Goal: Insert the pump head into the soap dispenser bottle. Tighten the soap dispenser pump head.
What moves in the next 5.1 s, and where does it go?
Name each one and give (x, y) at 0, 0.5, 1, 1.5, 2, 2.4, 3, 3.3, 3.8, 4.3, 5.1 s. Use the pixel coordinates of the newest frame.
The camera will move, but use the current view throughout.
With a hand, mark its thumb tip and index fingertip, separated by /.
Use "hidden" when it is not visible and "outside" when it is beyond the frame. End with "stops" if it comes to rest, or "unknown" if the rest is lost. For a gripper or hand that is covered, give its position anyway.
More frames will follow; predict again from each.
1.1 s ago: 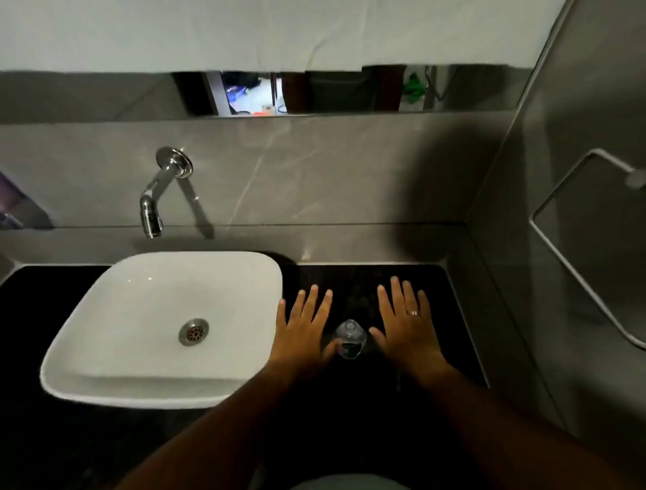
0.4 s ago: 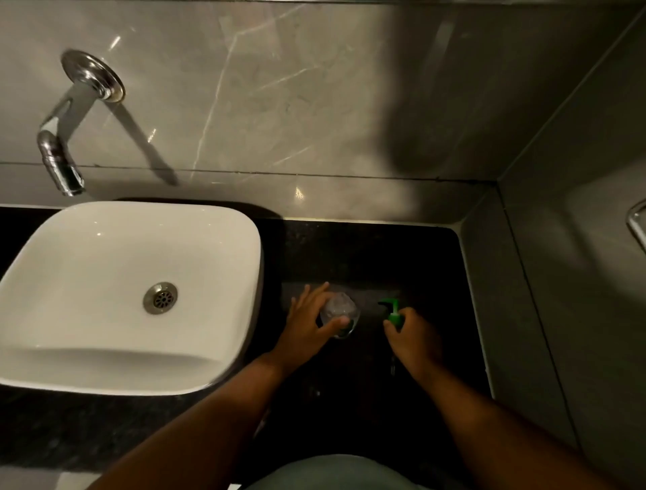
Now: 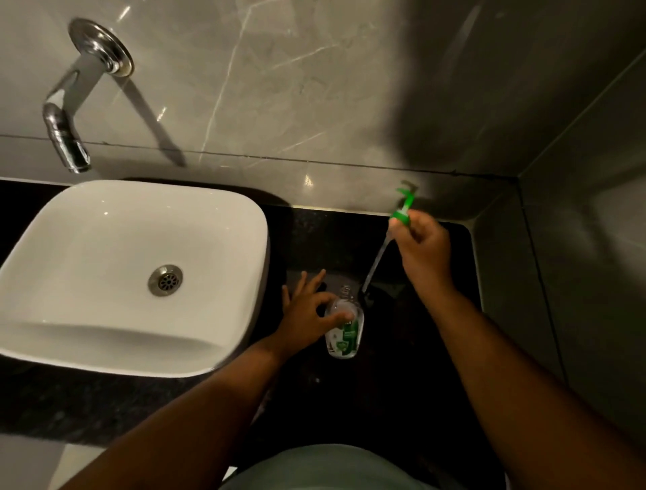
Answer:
green soap pump head with tube: (402, 214) (375, 226) (371, 230) (348, 281) (349, 285) (355, 289) (350, 286) (351, 287) (352, 288) (352, 286) (357, 293)
right hand: (392, 221)/(394, 217) (366, 231)/(372, 220) (364, 236)/(368, 226) (342, 292)/(348, 263) (342, 297)/(354, 266) (337, 302)/(359, 267) (343, 300)/(358, 266) (343, 301)/(357, 264) (343, 302)/(336, 284) (338, 296)/(339, 295) (339, 307)/(355, 290)

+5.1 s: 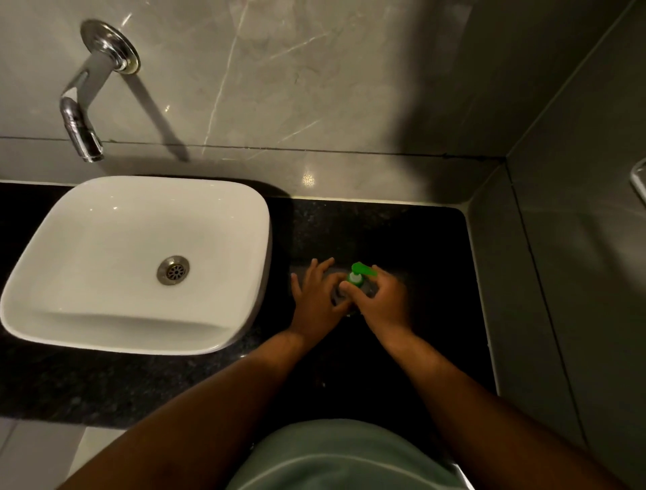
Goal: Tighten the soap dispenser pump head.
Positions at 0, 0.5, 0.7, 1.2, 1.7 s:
green soap pump head with tube: (357, 275) (360, 287) (359, 288) stops
left hand: (352, 296)/(347, 275) (362, 309)/(347, 282) (361, 310)/(348, 282) (363, 310)/(347, 286) (360, 321)/(340, 283)
right hand: (340, 284)/(355, 269) (380, 284)/(378, 272) (369, 287)/(366, 287) (361, 292)/(362, 295) (378, 284)/(375, 297)

